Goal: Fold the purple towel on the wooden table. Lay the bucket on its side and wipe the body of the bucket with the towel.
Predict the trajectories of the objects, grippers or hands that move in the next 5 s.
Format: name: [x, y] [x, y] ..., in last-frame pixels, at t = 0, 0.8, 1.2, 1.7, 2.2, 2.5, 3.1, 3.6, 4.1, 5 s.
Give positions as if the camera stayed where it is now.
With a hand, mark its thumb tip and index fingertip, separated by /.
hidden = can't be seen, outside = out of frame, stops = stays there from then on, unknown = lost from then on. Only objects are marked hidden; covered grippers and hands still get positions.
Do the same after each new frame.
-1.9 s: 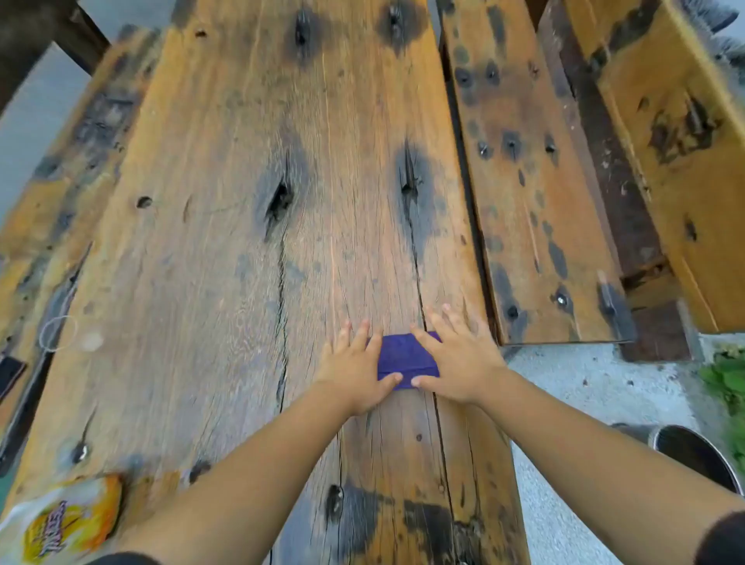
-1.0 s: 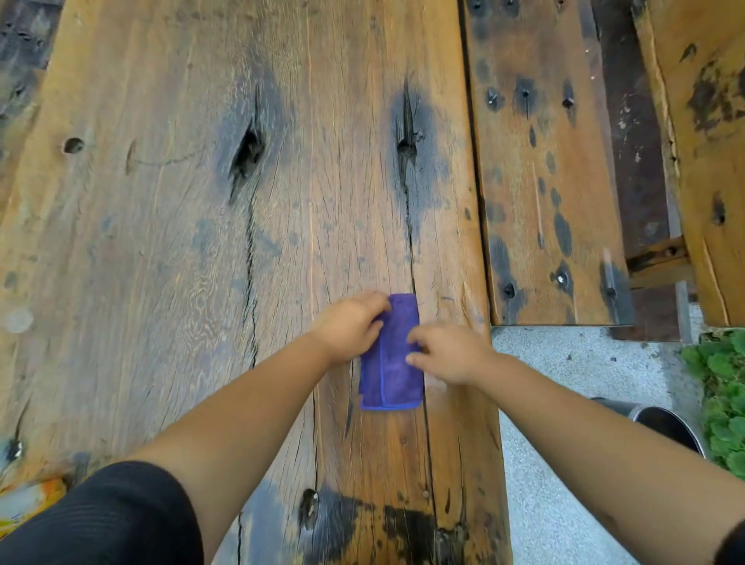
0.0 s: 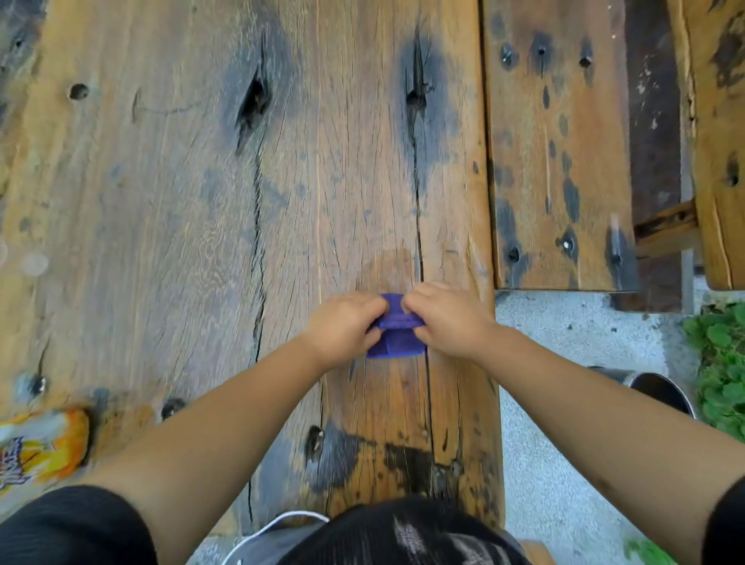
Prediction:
purple towel: [397, 327] [400, 335] [423, 346] [559, 509] outside outside [717, 529] [669, 469] [721, 482] [657, 392]
black bucket with silver rim: [653, 389] [653, 389] [653, 389] [653, 389] [653, 389] [653, 389] [653, 389] [653, 389] [639, 405] [599, 391]
left hand: [374, 327]/[376, 319] [393, 333]/[380, 319] [424, 344]/[410, 318] [548, 500]/[546, 466] outside outside [709, 516]/[732, 516] [662, 455]/[672, 454] [647, 428]/[643, 420] [628, 398]/[657, 383]
right hand: [420, 326]/[415, 318] [413, 335]/[416, 319] [435, 342]/[444, 316] [593, 528]/[607, 488] outside outside [718, 534]/[735, 531] [670, 474]/[683, 471] [723, 484]/outside [652, 395]/[663, 391]

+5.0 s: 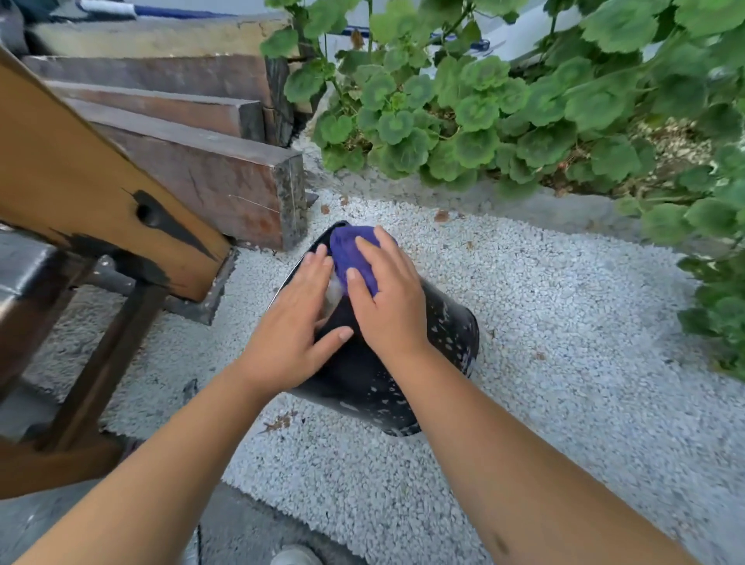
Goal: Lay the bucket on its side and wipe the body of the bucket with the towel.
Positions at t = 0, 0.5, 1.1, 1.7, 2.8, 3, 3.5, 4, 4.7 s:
purple towel: [354, 256] [421, 283] [355, 282] [417, 289] [383, 281] [354, 284] [416, 300] [376, 295] [429, 314]
black bucket with silver rim: [378, 338] [359, 329] [368, 335] [364, 333] [358, 331] [361, 330] [357, 327] [363, 324] [360, 320]
left hand: [350, 322]/[326, 253] [330, 326]/[304, 259] [337, 329]/[319, 268] [354, 340]/[340, 283] [344, 331]/[327, 276] [349, 325]/[331, 273] [330, 318]/[310, 268] [362, 308]/[348, 260] [345, 302]/[327, 257]
right hand: [354, 270]/[359, 243] [421, 292]/[422, 274] [350, 290]/[367, 256] [413, 292]/[426, 261] [386, 293]/[390, 264] [335, 296]/[352, 273] [409, 315]/[415, 296] [356, 308]/[372, 274] [415, 329]/[422, 303]

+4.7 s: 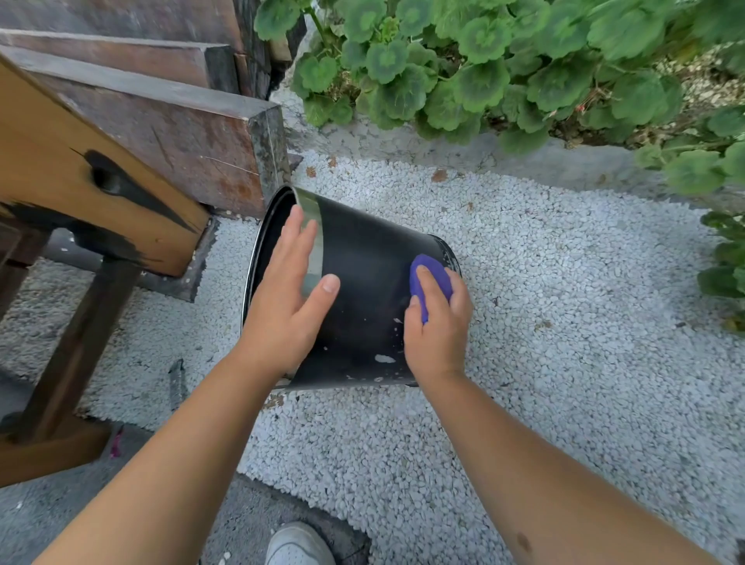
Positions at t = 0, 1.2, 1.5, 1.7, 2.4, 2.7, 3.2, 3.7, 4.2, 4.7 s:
purple towel: [428, 283] [401, 287] [435, 286] [430, 279] [404, 282] [433, 273] [394, 263] [352, 265] [440, 271] [357, 251]
black bucket with silver rim: [353, 292] [343, 287] [348, 287] [348, 287] [343, 283] [348, 282] [342, 284] [347, 279] stops
left hand: [334, 272]/[312, 221] [319, 280]/[289, 226] [339, 307]/[314, 233] [337, 315]/[304, 248] [315, 291]/[279, 236] [337, 291]/[302, 229] [340, 289]/[303, 228] [338, 290]/[306, 232] [330, 294]/[304, 240] [320, 314]/[311, 258]
right hand: [413, 300]/[421, 272] [387, 302]/[397, 270] [421, 301]/[434, 268] [415, 295]/[430, 258] [393, 300]/[405, 266] [427, 291]/[437, 255] [413, 237]/[415, 238] [325, 292]/[338, 250] [424, 286]/[432, 257] [341, 273]/[349, 230]

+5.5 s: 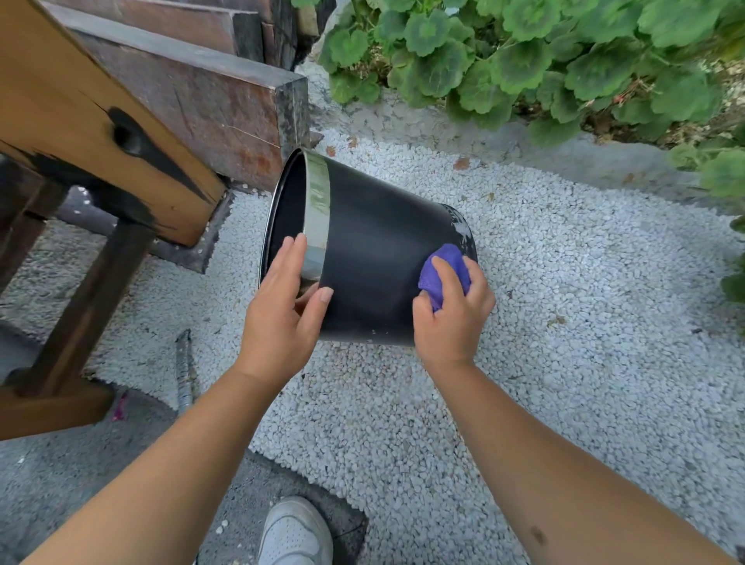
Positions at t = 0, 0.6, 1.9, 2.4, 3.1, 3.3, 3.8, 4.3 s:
purple towel: [443, 275] [463, 255] [456, 266] [444, 255] [416, 245] [448, 246] [458, 246] [459, 218]
black bucket with silver rim: [364, 250] [366, 259] [369, 262] [356, 266] [354, 248] [358, 246] [360, 258] [362, 268]
left hand: [324, 289]/[297, 233] [375, 268]/[342, 170] [316, 263]/[318, 201] [306, 275]/[305, 228] [292, 237]/[293, 187] [304, 222]/[301, 176] [338, 287]/[301, 214] [323, 257]/[339, 202]
right hand: [427, 297]/[433, 265] [459, 256]/[452, 236] [440, 282]/[446, 254] [432, 270]/[433, 242] [404, 268]/[402, 235] [436, 266]/[434, 236] [446, 265]/[446, 233] [452, 228]/[444, 205]

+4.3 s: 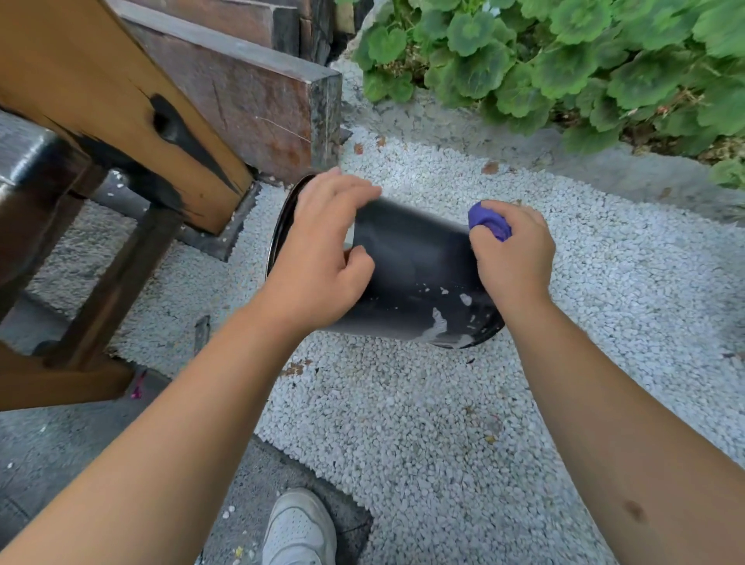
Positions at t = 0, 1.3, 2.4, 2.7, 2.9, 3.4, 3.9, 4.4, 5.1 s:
purple towel: [489, 221] [507, 246] [476, 230] [505, 236] [510, 241] [493, 250] [411, 209] [434, 253] [487, 268]
black bucket with silver rim: [390, 266] [402, 253] [391, 236] [399, 236] [400, 235] [392, 267] stops
left hand: [352, 251]/[372, 198] [374, 255]/[371, 215] [363, 218]/[356, 186] [367, 234]/[356, 153] [375, 269]/[352, 190] [380, 245]/[361, 160] [384, 216]/[352, 163] [377, 214]/[340, 159] [387, 214]/[352, 153]
right hand: [482, 231]/[474, 207] [489, 261]/[494, 230] [460, 256]/[460, 220] [482, 255]/[492, 220] [494, 249]/[511, 216] [490, 241]/[499, 212] [390, 229]/[397, 190] [421, 276]/[421, 243] [490, 253]/[498, 227]

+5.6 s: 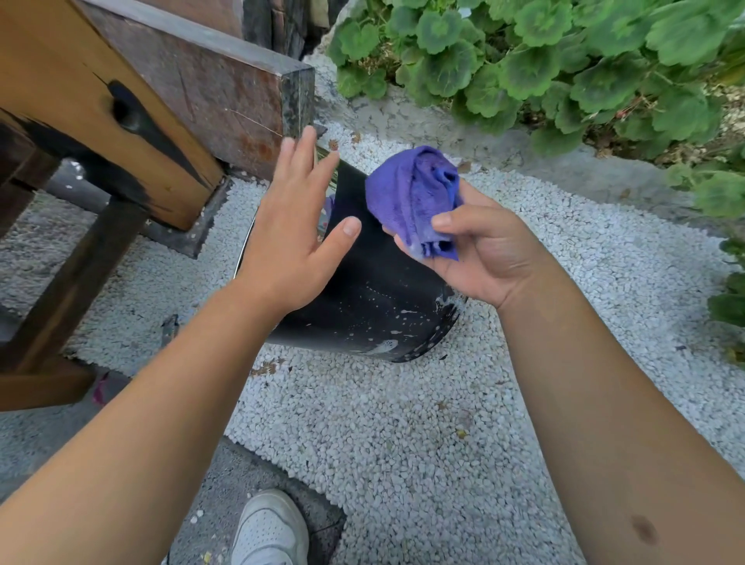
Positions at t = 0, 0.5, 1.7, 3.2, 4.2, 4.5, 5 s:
purple towel: [414, 200] [382, 238] [396, 230] [386, 264] [343, 255] [417, 268] [435, 266]
black bucket with silver rim: [355, 268] [353, 268] [352, 263] [348, 244] [361, 239] [344, 241] [342, 247]
left hand: [359, 212]/[332, 154] [377, 216]/[365, 186] [398, 274]/[364, 166] [348, 230]/[320, 163] [337, 268]/[311, 197] [325, 255]/[293, 190] [321, 277]/[292, 204]
right hand: [427, 221]/[402, 176] [384, 244]/[378, 207] [396, 201]/[408, 153] [383, 283]/[386, 236] [327, 275]/[344, 240] [404, 291]/[417, 255] [429, 272]/[447, 245]

